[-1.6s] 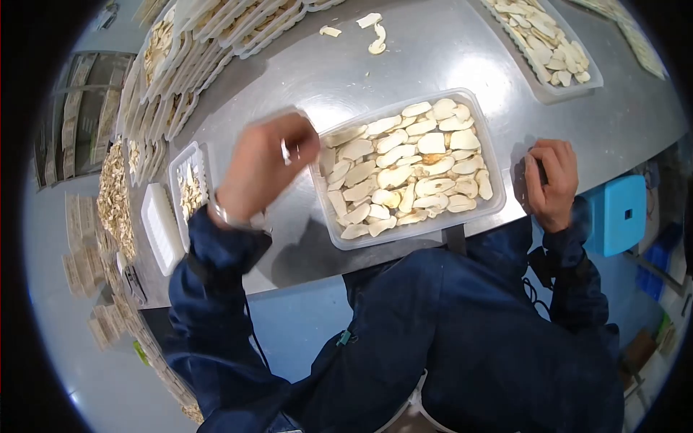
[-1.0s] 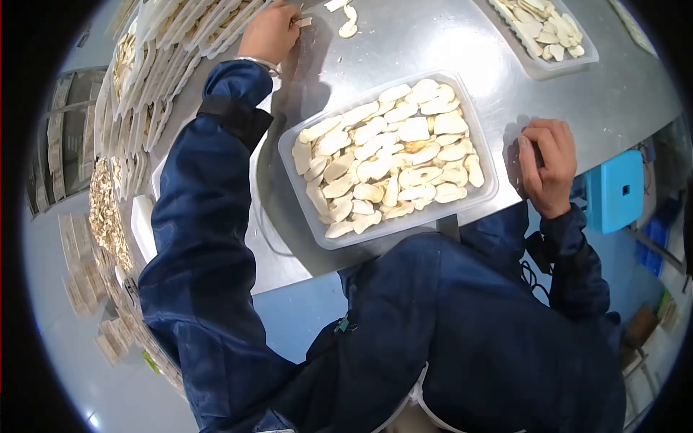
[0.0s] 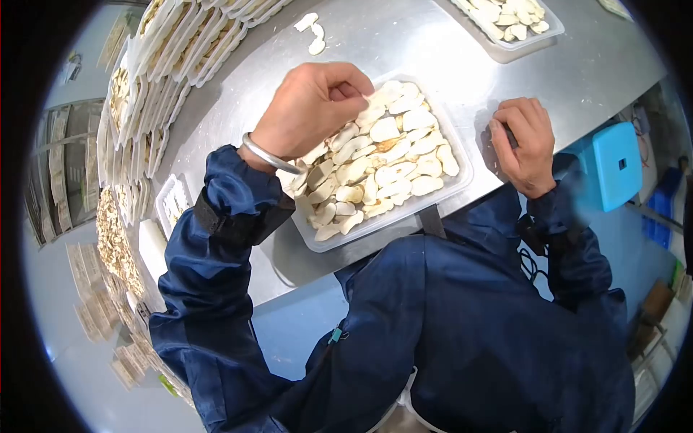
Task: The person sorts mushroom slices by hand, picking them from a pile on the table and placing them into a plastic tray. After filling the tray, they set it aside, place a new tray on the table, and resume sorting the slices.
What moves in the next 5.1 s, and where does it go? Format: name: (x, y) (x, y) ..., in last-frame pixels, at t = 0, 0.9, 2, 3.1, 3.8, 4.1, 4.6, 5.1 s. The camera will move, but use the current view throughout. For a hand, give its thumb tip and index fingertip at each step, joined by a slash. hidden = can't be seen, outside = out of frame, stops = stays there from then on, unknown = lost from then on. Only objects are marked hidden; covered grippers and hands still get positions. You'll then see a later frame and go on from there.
curved mushroom slice: (317, 40) (317, 40) (424, 154) (377, 101) (410, 147) stops
broad white mushroom slice: (306, 21) (306, 21) (306, 21) (306, 21) (306, 21) (306, 21) (306, 21) (336, 2)
left hand: (362, 104)/(364, 100) (299, 52)/(295, 52) (395, 158)/(405, 153) (323, 146)/(321, 133) (271, 228)/(269, 216) (281, 219)/(267, 199) (273, 214)/(257, 194) (278, 224)/(258, 206)
right hand: (496, 123)/(501, 122) (495, 123)/(501, 121) (489, 120)/(493, 118) (385, 83)/(379, 72) (411, 121)/(408, 112) (417, 128)/(402, 113) (367, 10)/(344, 5) (324, 12)/(307, 8)

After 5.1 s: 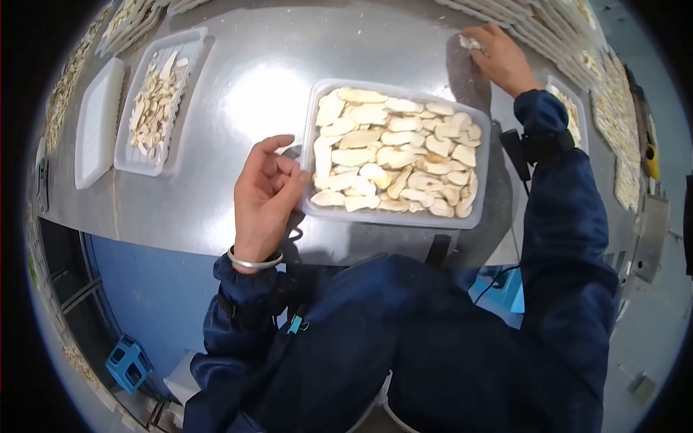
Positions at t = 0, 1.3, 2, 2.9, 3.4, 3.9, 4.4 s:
broad white mushroom slice: (470, 42) (463, 181) (446, 193) hidden hidden (408, 193) (402, 195)
left hand: (304, 173)/(292, 139) (383, 206)/(387, 197) (395, 207)/(396, 202) (323, 171)/(320, 169) (352, 192)/(355, 185) (369, 192)/(375, 188) (373, 197)/(382, 185)
right hand: (476, 48)/(467, 32) (489, 190)/(488, 181) (472, 190)/(467, 181) (416, 192)/(406, 188) (417, 198)/(413, 192) (474, 182)/(476, 179) (425, 203)/(419, 194)

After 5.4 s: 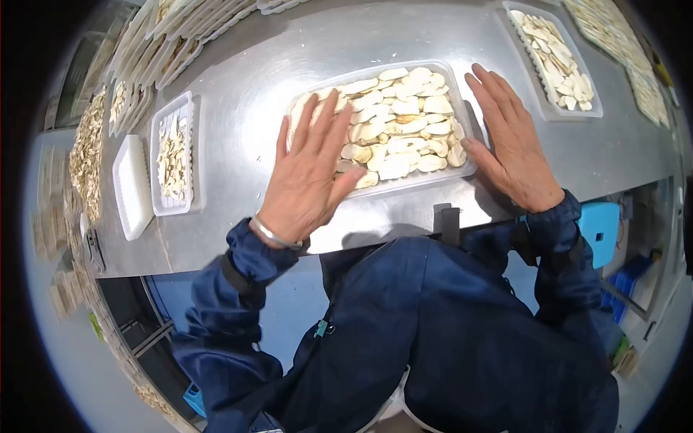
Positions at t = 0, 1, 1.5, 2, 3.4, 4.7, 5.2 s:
oblong cream mushroom slice: hidden (350, 132) (366, 133) (299, 74) (264, 116) (301, 114) (302, 111)
left hand: (358, 169)/(346, 106) (344, 132)/(343, 124) (362, 133)/(358, 126) (291, 69)/(296, 73) (255, 118)/(259, 108) (302, 113)/(277, 103) (304, 106)/(283, 89)
right hand: (468, 142)/(474, 81) (483, 125)/(474, 98) (489, 126)/(482, 102) (491, 125)/(484, 101) (531, 169)/(532, 141) stops

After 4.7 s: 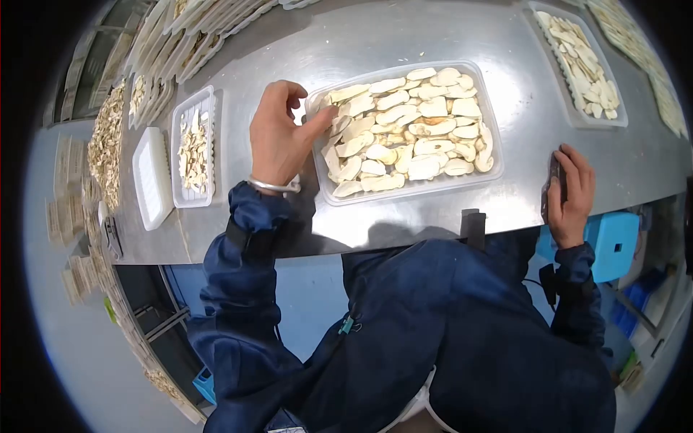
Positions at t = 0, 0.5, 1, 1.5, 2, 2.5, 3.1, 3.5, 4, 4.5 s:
clear ribbed plastic tray: (578, 66) (578, 66) (578, 66) (578, 66) (578, 66) (578, 66) (578, 66) (561, 56) (575, 40) hidden
pile of loose mushroom slices: (580, 67) (580, 67) (580, 67) (580, 67) (580, 67) (580, 67) (580, 67) (561, 58) (564, 47) (502, 19)
left hand: (328, 112)/(303, 101) (330, 105)/(309, 87) (301, 124)/(293, 112) (312, 125)/(301, 115) (311, 147)/(297, 126) (321, 158)/(306, 132) (310, 168)/(295, 144) (309, 171)/(295, 148) (306, 165)/(294, 145) (306, 165)/(292, 144)
right hand: (559, 181)/(560, 154) (558, 182)/(560, 154) (558, 181)/(559, 153) (559, 181)/(560, 153) (558, 182)/(560, 154) (556, 181)/(558, 154) (577, 151)/(589, 130) (609, 105)/(608, 108) (630, 89)/(630, 90) unknown

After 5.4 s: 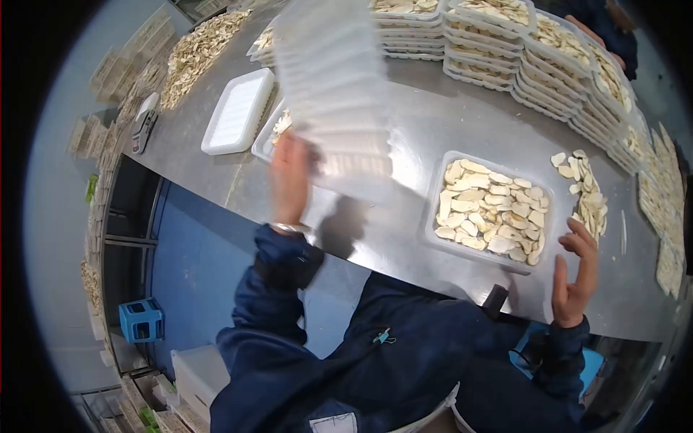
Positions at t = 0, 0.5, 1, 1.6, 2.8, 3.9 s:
clear ribbed plastic tray: (334, 92) (232, 106) (239, 107) (238, 110) (236, 118) (236, 118)
left hand: (299, 138)/(307, 127) (193, 113)/(189, 117) (255, 115)/(241, 107) (257, 123)/(244, 117) (423, 214)/(420, 185) (423, 211)/(422, 184)
right hand: (562, 257)/(568, 236) (567, 283)/(570, 274) (567, 284)/(570, 274) (567, 283)/(570, 273) (571, 279)/(574, 270) (603, 293)/(611, 280)

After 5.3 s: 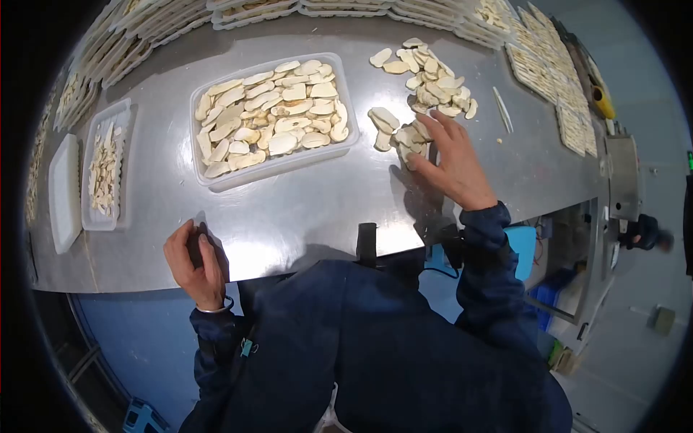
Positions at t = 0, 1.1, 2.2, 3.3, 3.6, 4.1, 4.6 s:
pile of loose mushroom slices: (427, 100) (427, 93) (427, 96) (419, 103) (422, 107) (418, 109) (411, 104)
right hand: (418, 158)/(426, 120) (429, 155)/(435, 137) (441, 139)/(444, 122) (435, 91)/(438, 76) (450, 108)/(452, 94) (446, 100)/(443, 85) (411, 74)/(404, 64)

